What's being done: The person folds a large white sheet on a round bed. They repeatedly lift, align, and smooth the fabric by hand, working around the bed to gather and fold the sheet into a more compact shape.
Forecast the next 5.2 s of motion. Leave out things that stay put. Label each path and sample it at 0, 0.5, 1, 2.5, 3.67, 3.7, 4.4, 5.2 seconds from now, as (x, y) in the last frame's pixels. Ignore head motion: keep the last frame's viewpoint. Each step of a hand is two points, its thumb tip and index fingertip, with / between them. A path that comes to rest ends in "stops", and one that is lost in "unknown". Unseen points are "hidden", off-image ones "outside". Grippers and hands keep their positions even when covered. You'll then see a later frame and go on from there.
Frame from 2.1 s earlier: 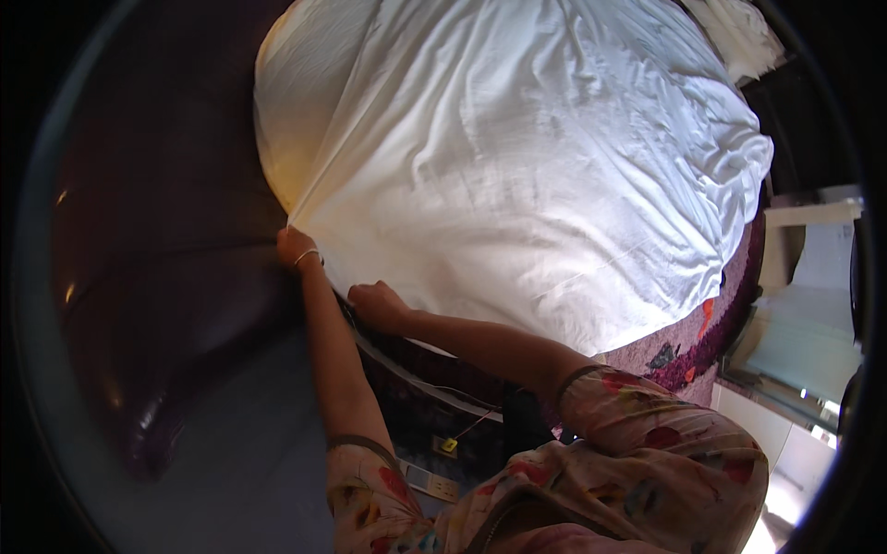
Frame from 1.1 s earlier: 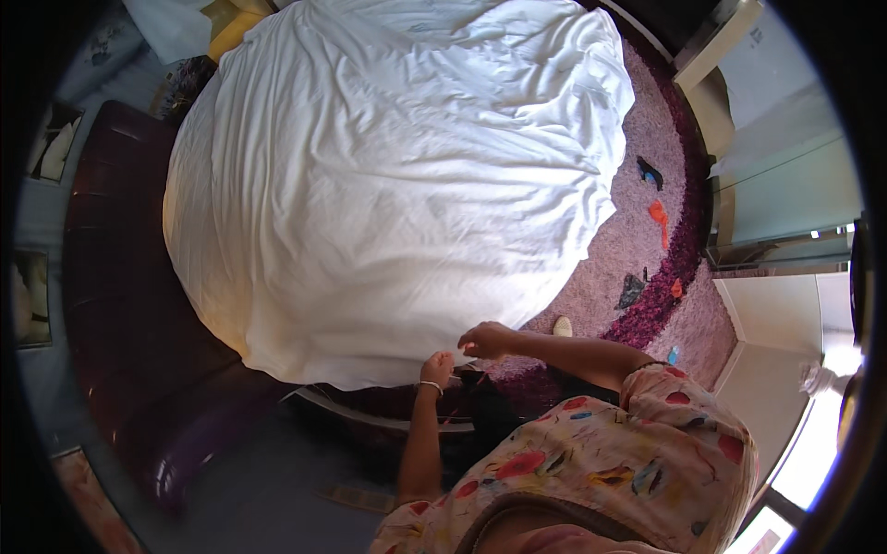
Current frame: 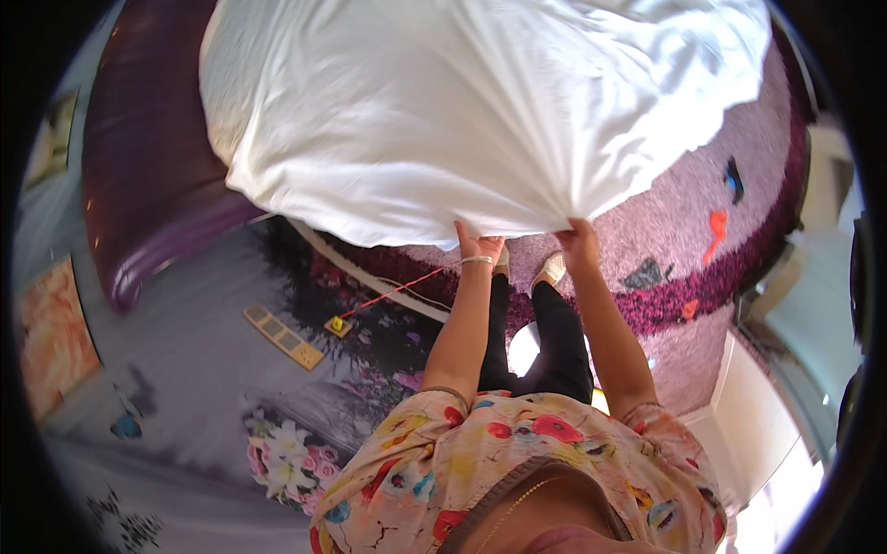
large white sheet: (464, 97) (462, 97) (467, 102) (474, 52) (510, 26) (509, 27) (531, 27) (558, 9)
left hand: (455, 219)/(479, 215) (435, 247)/(442, 238) (362, 272)/(370, 261) (435, 249)/(438, 239) (617, 194)/(613, 181) (618, 197)/(614, 183) (722, 177)/(721, 135) (749, 182)/(744, 168)
right hand: (571, 218)/(565, 213) (473, 228)/(466, 227) (475, 242)/(470, 237) (618, 160)/(615, 153) (700, 109)/(699, 96) (705, 106)/(702, 96) (737, 163)/(732, 160) (773, 118)/(773, 110)

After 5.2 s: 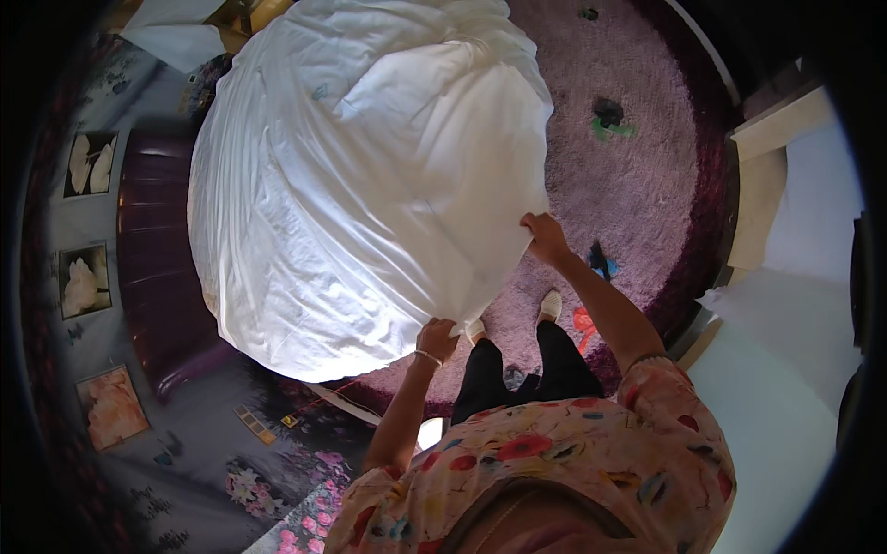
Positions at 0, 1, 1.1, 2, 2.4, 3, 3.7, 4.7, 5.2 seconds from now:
large white sheet: (371, 187) (352, 160) (344, 160) (438, 137) (453, 124) (413, 154) (418, 91) (416, 111) (412, 100)
left hand: (458, 335)/(454, 323) (507, 290)/(500, 282) (504, 310)/(497, 307) (621, 252)/(615, 247) (665, 241)/(655, 228) (663, 261)/(657, 256) (656, 188)/(607, 184) (656, 192)/(650, 206) (649, 177)/(636, 193)
right hand: (522, 234)/(522, 224) (564, 205)/(560, 200) (564, 199)/(560, 197) (627, 190)/(620, 174) (686, 248)/(666, 241) (590, 189)/(573, 178) (632, 176)/(621, 177) (569, 93)/(565, 88) (631, 104)/(620, 105)

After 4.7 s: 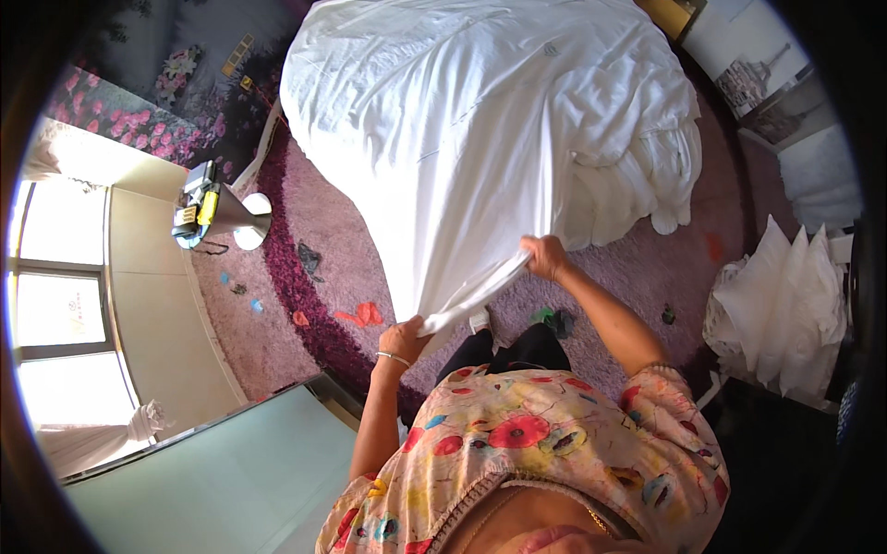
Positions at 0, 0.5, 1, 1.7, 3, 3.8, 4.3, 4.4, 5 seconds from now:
large white sheet: (471, 125) (507, 125) (582, 122) (557, 111) (624, 81) (615, 94) (635, 70) (639, 72) (646, 76)
left hand: (431, 334)/(419, 328) (470, 344)/(454, 332) (566, 305)/(563, 298) (520, 333)/(516, 325) (634, 216)/(631, 221) (660, 206)/(649, 182) (668, 176)/(663, 164) (668, 178)/(663, 167) (678, 180)/(673, 175)
right hand: (520, 258)/(524, 254) (527, 323)/(526, 313) (580, 290)/(577, 285) (617, 227)/(618, 227) (641, 157)/(640, 151) (668, 177)/(666, 179) (673, 124)/(673, 123) (677, 111)/(679, 109) (696, 151)/(695, 141)

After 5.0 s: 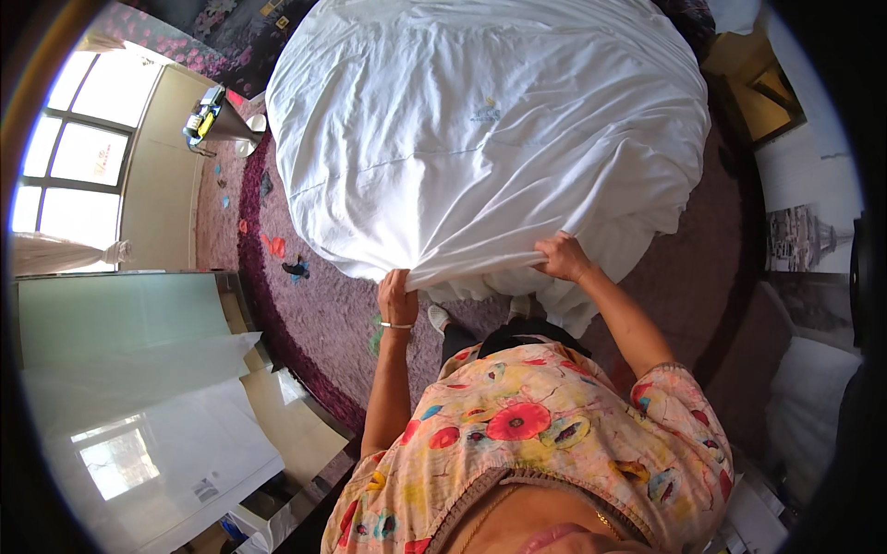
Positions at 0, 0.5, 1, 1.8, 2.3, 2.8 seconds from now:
large white sheet: (478, 138) (500, 148) (492, 141) (541, 142) (610, 153) (615, 160)
left hand: (413, 281)/(408, 272) (493, 314)/(481, 280) (539, 289)/(537, 279) (554, 311)/(554, 283) (633, 296)/(637, 283) (630, 309)/(631, 301)
right hand: (530, 262)/(542, 251) (551, 282)/(558, 275) (565, 257)/(563, 252) (607, 281)/(617, 279) (636, 285)/(638, 278) (643, 288)/(647, 284)

